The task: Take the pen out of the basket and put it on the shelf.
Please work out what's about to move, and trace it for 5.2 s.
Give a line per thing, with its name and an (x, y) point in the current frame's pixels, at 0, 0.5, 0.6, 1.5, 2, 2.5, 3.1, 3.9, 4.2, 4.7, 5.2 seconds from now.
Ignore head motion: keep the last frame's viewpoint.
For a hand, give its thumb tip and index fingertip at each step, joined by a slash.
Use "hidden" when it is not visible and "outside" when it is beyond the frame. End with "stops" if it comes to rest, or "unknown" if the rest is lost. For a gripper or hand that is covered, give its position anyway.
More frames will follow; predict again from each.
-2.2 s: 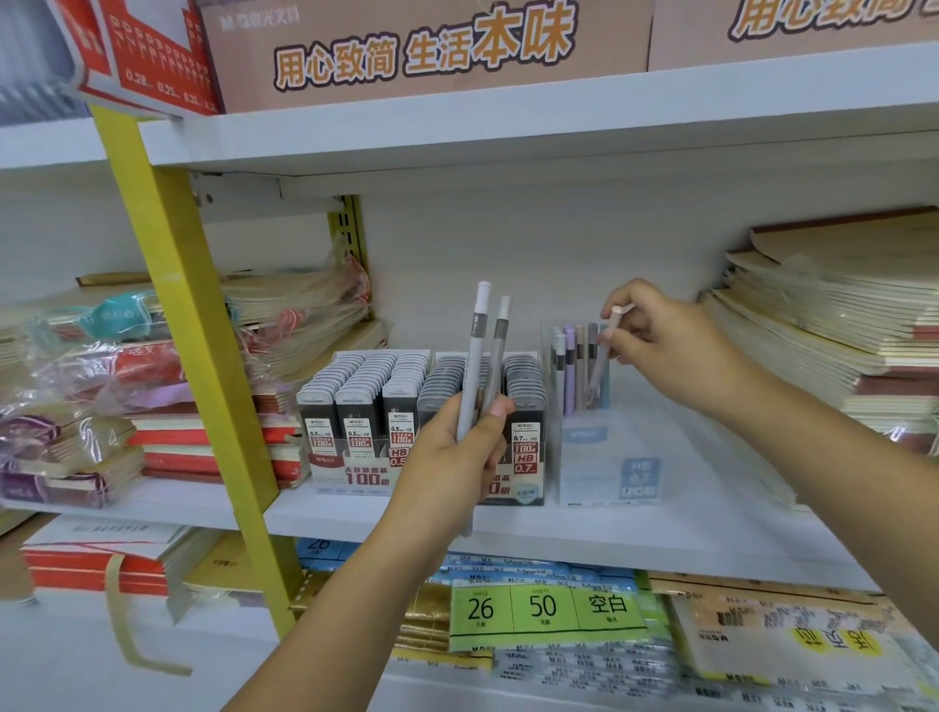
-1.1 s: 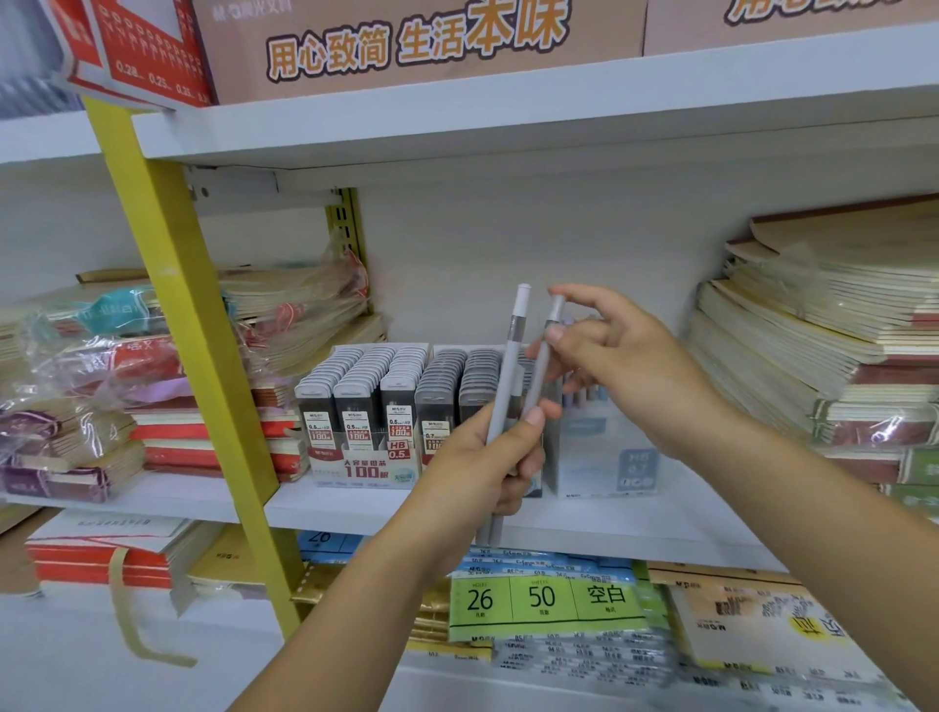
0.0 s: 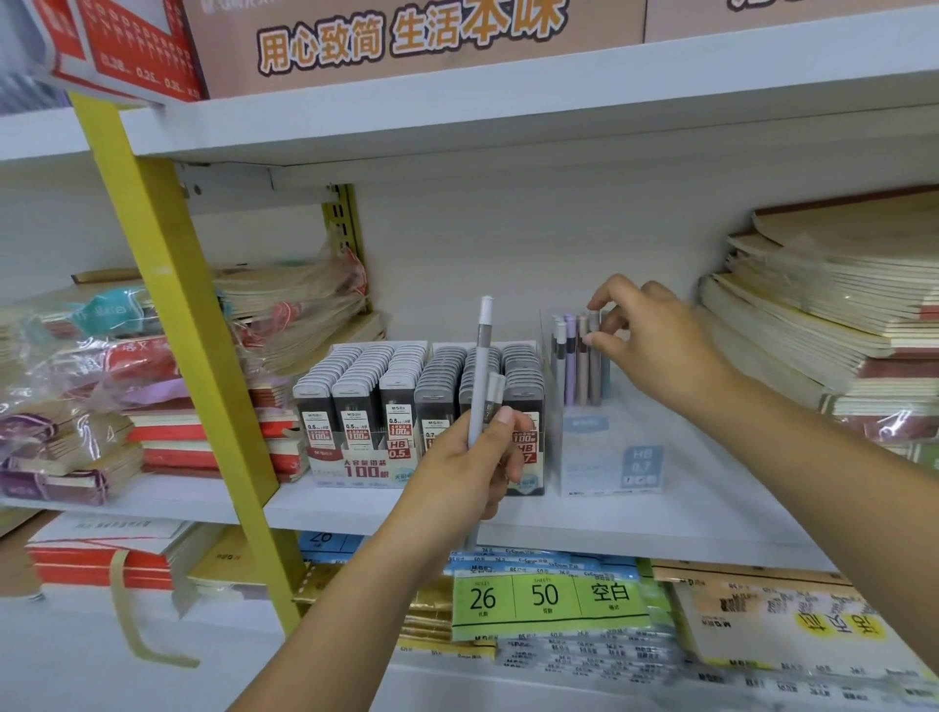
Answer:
white pen: (481, 371) (530, 381) (539, 382) (570, 360) hidden hidden hidden hidden hidden hidden hidden
white pen: hidden hidden hidden (485, 422) (520, 413) (624, 325) (569, 361) hidden hidden hidden hidden
white pen: hidden hidden hidden (472, 422) (503, 417) (497, 420) (485, 415) (577, 348) (592, 354) (580, 367) hidden
left hand: (502, 408)/(531, 429) (544, 423)/(567, 446) (553, 428)/(569, 452) (494, 421)/(520, 434) (528, 413)/(561, 418) (518, 420)/(537, 435) (502, 423)/(528, 440) (540, 409)/(538, 387) (561, 455)/(571, 412) (551, 458)/(562, 422) (512, 528)/(522, 496)
right hand: (588, 335)/(594, 311) (539, 333)/(529, 295) (541, 330)/(533, 299) (552, 346)/(571, 318) (550, 354)/(535, 337) (662, 268)/(665, 249) (557, 342)/(570, 321) (641, 283)/(636, 287) (604, 320)/(603, 319) (573, 341)/(583, 333) (619, 434)/(616, 429)

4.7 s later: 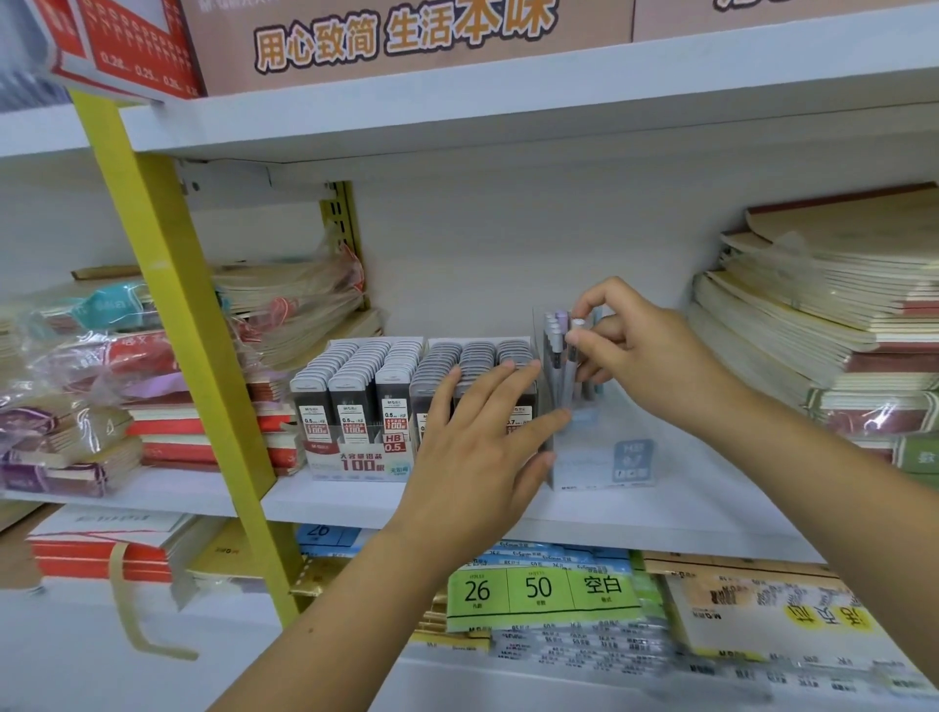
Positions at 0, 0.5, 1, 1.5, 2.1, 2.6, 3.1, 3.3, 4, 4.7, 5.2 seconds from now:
bunch of pastel pens: hidden hidden outside outside outside outside (507, 662) (485, 645) (489, 646) (434, 522) (456, 318)
bunch of pastel pens: hidden hidden outside outside outside outside outside (516, 703) (523, 653) hidden hidden
pale pink pen: hidden hidden hidden hidden hidden hidden hidden hidden (541, 663) (554, 540) (604, 332)
light blue pen: hidden hidden hidden hidden hidden hidden hidden hidden hidden (474, 543) (481, 359)
purple pen: hidden hidden hidden hidden hidden hidden hidden hidden hidden (479, 511) (487, 329)
purple pen: hidden hidden hidden hidden hidden hidden hidden hidden hidden (437, 475) (447, 295)
pale pink pen: hidden hidden hidden hidden hidden hidden hidden hidden (477, 611) (414, 492) (426, 304)
left hand: (543, 451)/(555, 416) (504, 519)/(514, 488) outside outside outside outside (496, 690)/(509, 673) (474, 675)/(480, 671) (486, 658)/(504, 653) (437, 538)/(458, 544) (445, 349)/(465, 352)
right hand: (565, 336)/(575, 328) (609, 426)/(605, 420) outside outside outside outside outside/(541, 703) outside/(527, 674) (517, 642)/(537, 589) (573, 506)/(570, 478) (606, 314)/(608, 277)

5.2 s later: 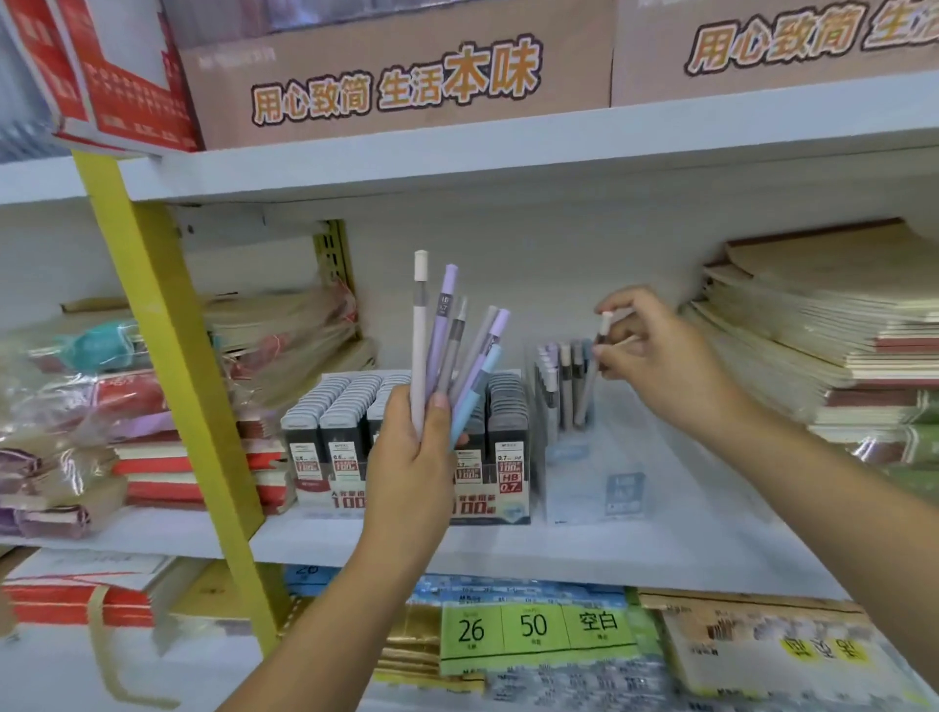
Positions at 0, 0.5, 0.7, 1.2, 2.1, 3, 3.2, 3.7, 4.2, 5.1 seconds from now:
bunch of pastel pens: (448, 360) (452, 354) (451, 360) (435, 381) (473, 384) (474, 384) (489, 382) (499, 386) (497, 382) (466, 385)
pale pink pen: (593, 367) (573, 386) (570, 393) (568, 394) (567, 392) (567, 392) hidden hidden hidden hidden
light blue pen: (472, 396) (481, 394) (481, 400) (468, 416) (598, 380) (590, 389) hidden hidden hidden hidden
purple pen: (478, 367) (483, 361) (484, 367) (470, 387) (505, 398) (509, 400) (521, 399) (542, 411) (556, 397) (565, 386)
grey pen: (471, 360) (478, 354) (478, 359) (462, 376) (499, 387) (502, 388) (517, 386) (529, 397) (525, 389) (498, 395)
grey pen: (450, 354) (456, 347) (454, 353) (440, 373) (481, 383) (484, 383) (498, 380) (509, 387) (507, 382) (478, 386)
purple pen: (439, 335) (443, 329) (444, 332) (426, 357) (473, 365) (473, 366) (489, 361) (503, 364) (503, 360) (469, 370)
light blue pen: hidden hidden hidden hidden (450, 368) (450, 368) (466, 367) (478, 372) (475, 367) (445, 374)
pale pink pen: (418, 344) (424, 339) (423, 343) (407, 367) (460, 372) (459, 377) (475, 377) (489, 383) (489, 378) (456, 381)
left hand: (437, 388)/(457, 390) (441, 383)/(457, 387) (442, 390)/(457, 390) (431, 411)/(448, 410) (469, 419)/(482, 422) (474, 422)/(484, 427) (487, 420)/(500, 425) (497, 425)/(510, 427) (497, 422)/(506, 425) (465, 426)/(478, 437)
right hand: (595, 348)/(595, 313) (564, 377)/(570, 342) (562, 382)/(570, 359) (569, 366)/(566, 354) (590, 363)/(595, 347) (590, 342)/(589, 327) (537, 379)/(528, 333) (554, 375)/(561, 340) (581, 358)/(585, 322) (564, 367)/(566, 341)

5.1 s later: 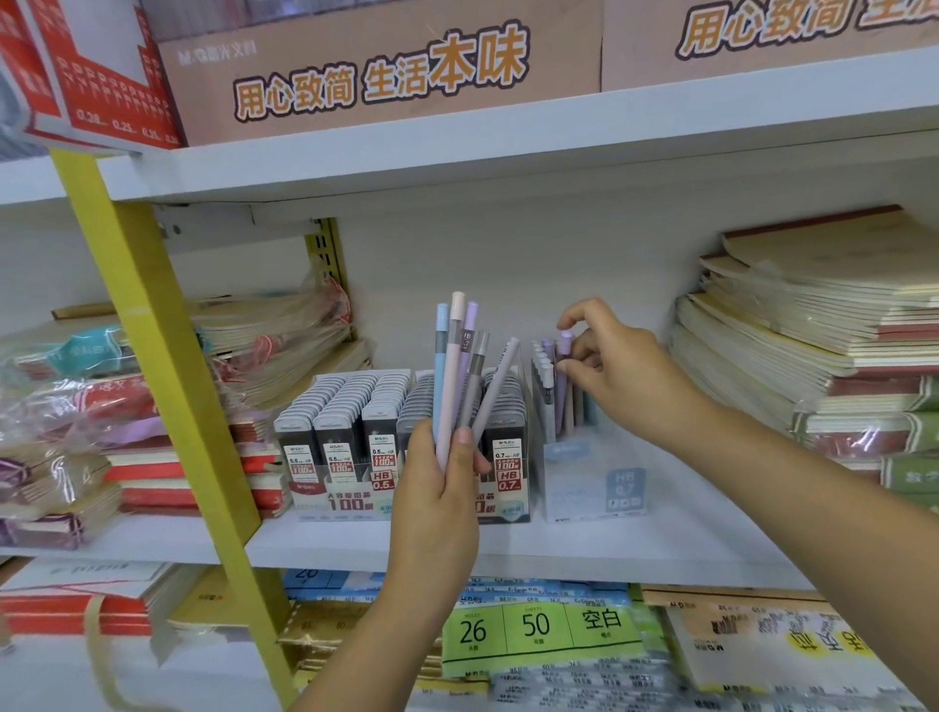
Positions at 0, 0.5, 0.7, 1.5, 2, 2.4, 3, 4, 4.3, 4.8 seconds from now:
bunch of pastel pens: (461, 382) (459, 384) (485, 380) (430, 364) (445, 373) (469, 378) (467, 381) (524, 397) (489, 395) (493, 398)
grey pen: (493, 392) (494, 394) (518, 395) (500, 460) (600, 337) (590, 375) (584, 378) hidden hidden hidden
grey pen: (472, 383) (474, 385) (500, 385) (451, 368) (466, 376) (487, 381) (487, 387) (552, 419) (617, 348) (589, 385)
purple pen: (464, 367) (464, 368) (489, 368) (438, 349) (455, 363) (478, 368) (476, 375) (534, 392) (501, 389) (507, 392)
light blue pen: (439, 371) (439, 375) (463, 374) (410, 353) (424, 356) (450, 366) (449, 372) hidden hidden hidden
pale pink pen: (450, 379) (450, 382) (476, 378) (424, 361) (434, 372) (459, 378) (458, 383) (507, 396) (477, 399) (483, 400)
left hand: (460, 424)/(474, 435) (463, 427)/(475, 443) (487, 426)/(500, 437) (441, 407)/(458, 404) (459, 418)/(475, 409) (475, 427)/(495, 434) (475, 431)/(493, 437) (519, 447)/(542, 446) (492, 445)/(512, 447) (494, 448)/(517, 452)
right hand: (560, 362)/(561, 336) (567, 349)/(550, 328) (532, 367)/(530, 330) (538, 484)/(524, 463) (591, 353)/(602, 233) (584, 359)/(586, 324) (587, 363)/(576, 334) (563, 377)/(567, 357) (627, 305)/(630, 286) (575, 362)/(594, 339)

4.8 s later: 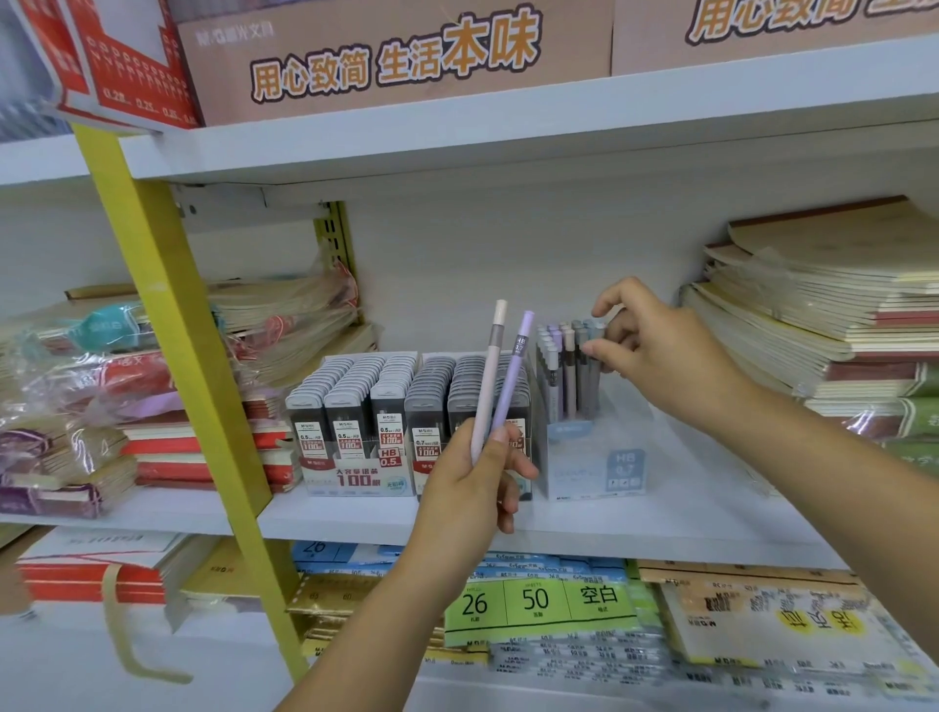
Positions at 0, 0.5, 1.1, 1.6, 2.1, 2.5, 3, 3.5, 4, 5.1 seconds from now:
purple pen: (512, 373) (523, 375) (611, 332) (574, 373) (561, 376) hidden hidden hidden hidden hidden
light blue pen: hidden hidden hidden hidden hidden hidden (613, 357) (601, 368) (599, 375) hidden
pale pink pen: (489, 380) (497, 381) (498, 389) (491, 394) (495, 396) (540, 395) (513, 393) (509, 396) (518, 395) (592, 372)
left hand: (499, 427)/(521, 431) (508, 426)/(532, 437) (507, 433)/(535, 446) (500, 439)/(525, 453) (504, 443)/(528, 459) (545, 445)/(571, 464) (522, 440)/(545, 458) (517, 442)/(541, 460) (525, 440)/(549, 459) (541, 455)/(546, 414)
right hand: (579, 345)/(598, 323) (584, 334)/(578, 326) (625, 288)/(635, 270) (571, 352)/(582, 333) (561, 361)/(560, 341) (552, 367)/(542, 330) (613, 334)/(616, 298) (600, 348)/(595, 324) (612, 343)/(599, 325) (592, 358)/(593, 336)

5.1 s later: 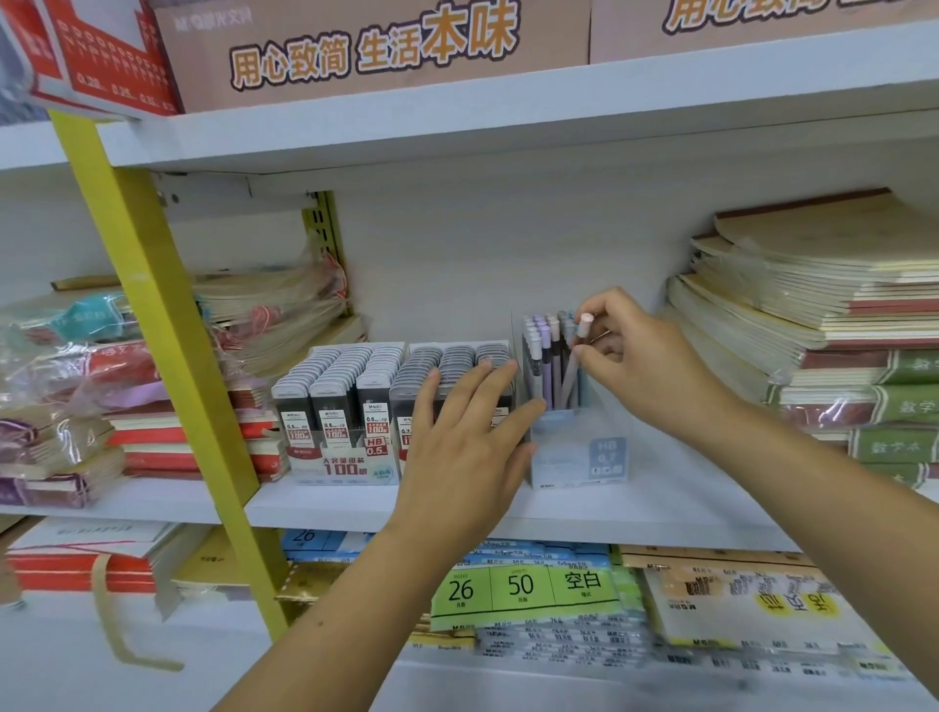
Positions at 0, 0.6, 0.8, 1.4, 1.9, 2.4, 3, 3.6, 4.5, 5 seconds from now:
pale pink pen: (574, 361) (557, 366) (555, 368) hidden hidden hidden hidden hidden hidden hidden
bunch of blue and grey pens: hidden hidden hidden outside outside outside outside outside (487, 640) (461, 609)
bunch of purple and pink pens: hidden hidden hidden outside outside outside outside outside (532, 657) (503, 614)
left hand: (525, 443)/(530, 403) (523, 441)/(532, 405) (515, 442)/(525, 389) outside outside outside outside outside (501, 703)/(509, 682) (471, 655)/(481, 640)
right hand: (575, 348)/(576, 326) (566, 353)/(560, 328) (602, 344)/(588, 305) outside outside outside outside outside (534, 670)/(534, 639) (554, 549)/(549, 562)

